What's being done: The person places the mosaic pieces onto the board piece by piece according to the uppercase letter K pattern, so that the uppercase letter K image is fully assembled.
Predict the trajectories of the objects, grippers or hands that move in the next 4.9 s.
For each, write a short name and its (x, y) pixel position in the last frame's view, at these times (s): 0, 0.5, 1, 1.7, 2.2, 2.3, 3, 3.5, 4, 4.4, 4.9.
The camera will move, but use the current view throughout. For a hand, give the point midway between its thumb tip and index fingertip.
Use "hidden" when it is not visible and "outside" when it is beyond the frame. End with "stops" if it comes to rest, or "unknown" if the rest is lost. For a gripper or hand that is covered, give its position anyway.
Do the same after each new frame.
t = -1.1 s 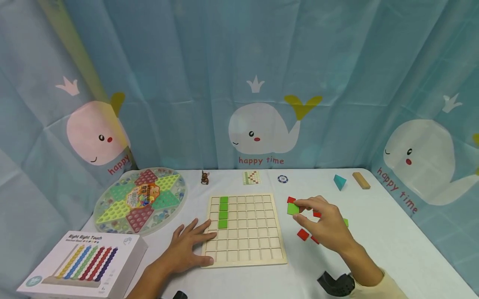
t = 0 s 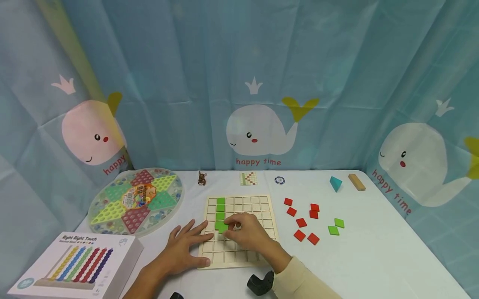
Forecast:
green square tile: (333, 230) (333, 230) (333, 230) (333, 230) (333, 230) (333, 230) (333, 231) (339, 224) (335, 213) (308, 216) (265, 221)
right hand: (218, 231) (213, 237) (239, 217) (292, 217) (325, 215) (328, 216) (331, 235) (338, 222) (334, 217) (305, 221) (260, 225)

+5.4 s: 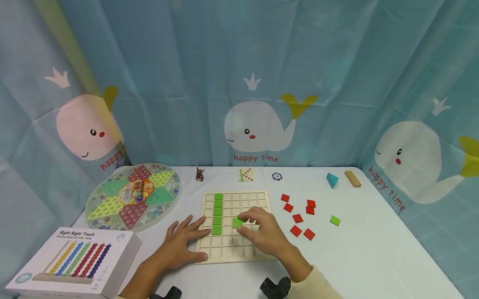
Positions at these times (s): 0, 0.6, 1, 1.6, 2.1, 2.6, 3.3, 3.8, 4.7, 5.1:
green square tile: (237, 223) (221, 229) (218, 239) stops
green square tile: (335, 220) (335, 220) (335, 220) (335, 220) (335, 220) (335, 220) (335, 220) (335, 217) (338, 206) (335, 200)
right hand: (232, 226) (215, 233) (212, 241) (211, 241) (229, 215) (281, 196) (328, 203) (331, 219) (338, 210) (333, 203)

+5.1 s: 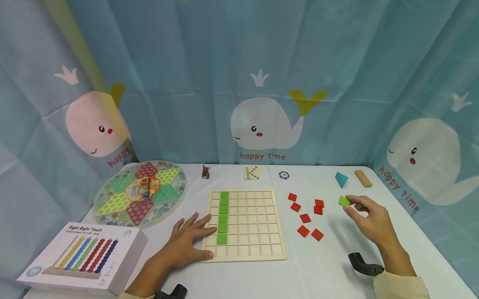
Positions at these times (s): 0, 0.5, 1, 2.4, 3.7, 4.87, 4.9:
green square tile: (344, 201) (331, 200) (305, 210) (229, 241) (221, 250) stops
right hand: (342, 204) (329, 205) (302, 214) (224, 245) (219, 249) (287, 206) (290, 207)

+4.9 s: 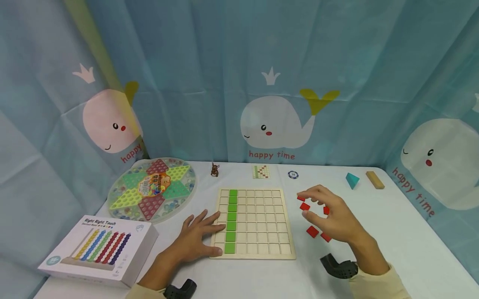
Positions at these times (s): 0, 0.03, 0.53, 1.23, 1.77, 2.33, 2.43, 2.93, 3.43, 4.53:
red square tile: (312, 232) (312, 232) (312, 232) (311, 229) (302, 208) (280, 187) (277, 186) (270, 189) (267, 193) (267, 193)
right hand: (296, 206) (299, 207) (312, 227) (308, 232) (299, 211) (277, 189) (274, 188) (266, 190) (263, 194) (303, 191)

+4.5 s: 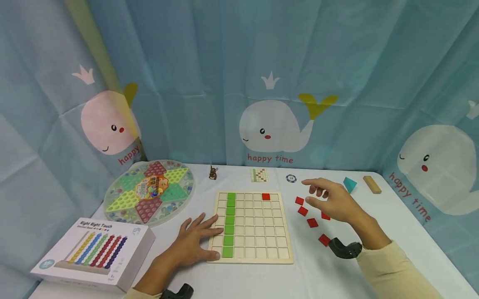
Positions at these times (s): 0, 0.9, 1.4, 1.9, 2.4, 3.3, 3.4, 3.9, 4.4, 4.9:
red square tile: (324, 240) (324, 240) (324, 239) (320, 224) (301, 208) (267, 200) (266, 201) (260, 203) stops
right hand: (301, 194) (320, 240) (322, 242) (317, 227) (299, 211) (264, 202) (262, 203) (256, 204) (253, 204) (264, 194)

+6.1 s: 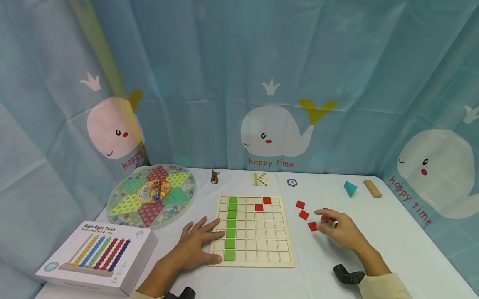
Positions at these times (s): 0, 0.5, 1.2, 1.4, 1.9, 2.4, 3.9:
red square tile: (313, 226) (313, 226) (315, 224) (316, 223) (314, 217) (311, 205) (252, 207)
right hand: (312, 222) (312, 229) (316, 228) (317, 227) (315, 221) (310, 209) (250, 209)

